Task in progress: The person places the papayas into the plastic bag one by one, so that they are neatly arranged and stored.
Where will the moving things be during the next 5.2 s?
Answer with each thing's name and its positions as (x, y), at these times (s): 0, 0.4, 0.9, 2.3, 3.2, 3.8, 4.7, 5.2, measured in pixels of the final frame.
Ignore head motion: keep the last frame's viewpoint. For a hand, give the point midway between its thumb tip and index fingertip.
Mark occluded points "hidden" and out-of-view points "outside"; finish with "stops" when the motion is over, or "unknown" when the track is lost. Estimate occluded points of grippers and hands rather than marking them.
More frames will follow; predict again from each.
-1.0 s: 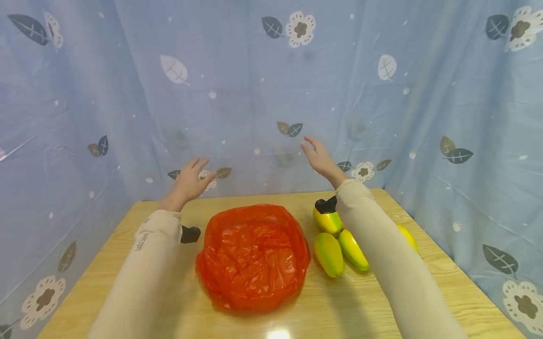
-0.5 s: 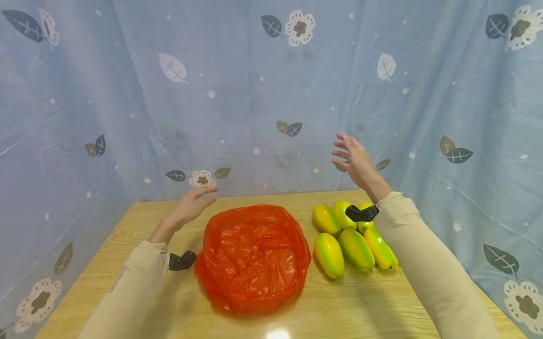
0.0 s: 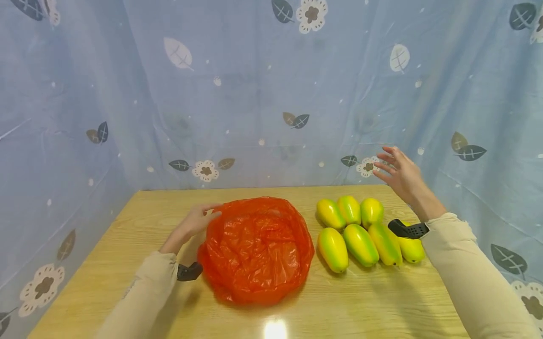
yellow papaya: (411, 245) (411, 245) (411, 245) (411, 239) (359, 190) (307, 188) (249, 215) (243, 226)
left hand: (221, 210) (221, 216) (222, 217) (221, 219) (225, 220) (229, 219) stops
right hand: (391, 147) (423, 171) (435, 201) (423, 234) (371, 185) (317, 184) (254, 207) (247, 219)

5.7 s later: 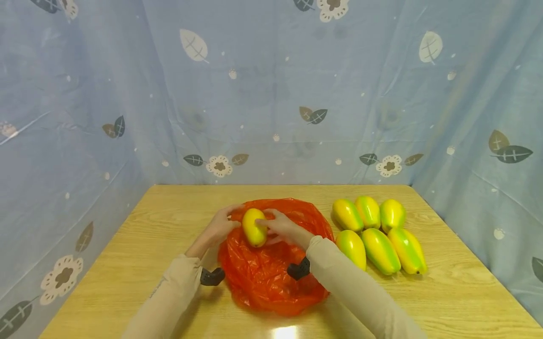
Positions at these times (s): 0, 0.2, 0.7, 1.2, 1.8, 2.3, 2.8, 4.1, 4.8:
yellow-green papaya: (407, 251) (407, 251) (407, 251) (407, 251) (407, 251) (407, 251) (407, 251) (394, 214) (333, 196)
right hand: (261, 217) (265, 215) (292, 196) (341, 186) (408, 196) (440, 216) (430, 239) (409, 208) (344, 187)

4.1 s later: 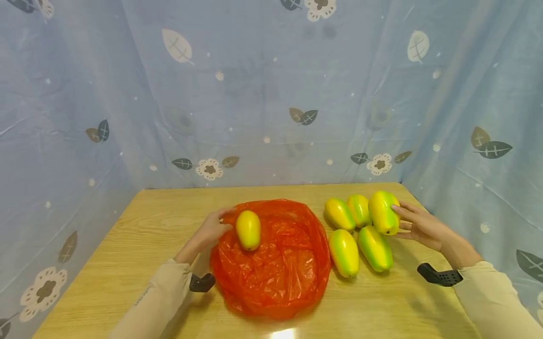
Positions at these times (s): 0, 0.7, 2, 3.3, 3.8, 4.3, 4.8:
yellow-green papaya: (384, 213) (324, 196) (271, 222) stops
right hand: (399, 206) (334, 186) (276, 213) (297, 198) (330, 189) (364, 191) (398, 215)

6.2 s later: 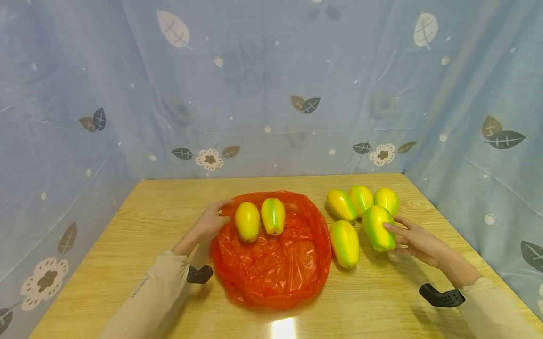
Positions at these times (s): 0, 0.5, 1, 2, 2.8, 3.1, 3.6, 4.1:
yellow-green papaya: (379, 228) (363, 209) (325, 199) (295, 220) stops
right hand: (393, 221) (377, 202) (335, 192) (302, 209) (302, 210) (304, 207) (340, 199) (353, 229)

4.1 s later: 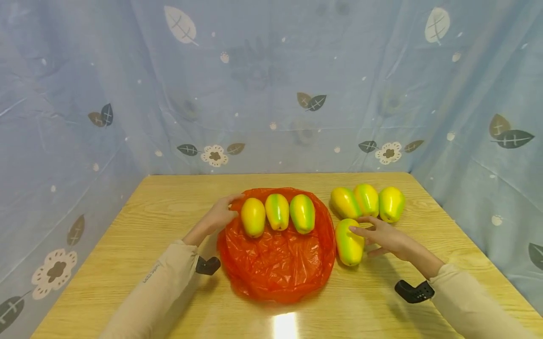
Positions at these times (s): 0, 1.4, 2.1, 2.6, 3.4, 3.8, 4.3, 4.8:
yellow-green papaya: (350, 242) (280, 235) (259, 251) stops
right hand: (358, 226) (286, 220) (262, 238) (260, 242) (291, 215) (325, 193) (365, 181) (400, 179)

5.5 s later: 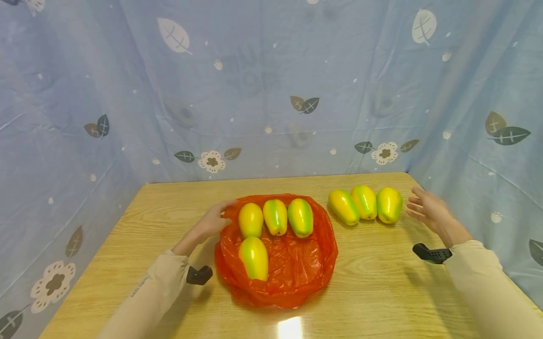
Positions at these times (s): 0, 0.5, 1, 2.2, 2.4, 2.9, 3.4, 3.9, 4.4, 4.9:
yellow-green papaya: (389, 205) (389, 205) (390, 205) (331, 204) (312, 218) (284, 249) (282, 257) (283, 260) stops
right hand: (418, 189) (411, 194) (403, 195) (343, 193) (323, 205) (289, 232) (287, 242) (287, 247) (305, 231) (360, 183)

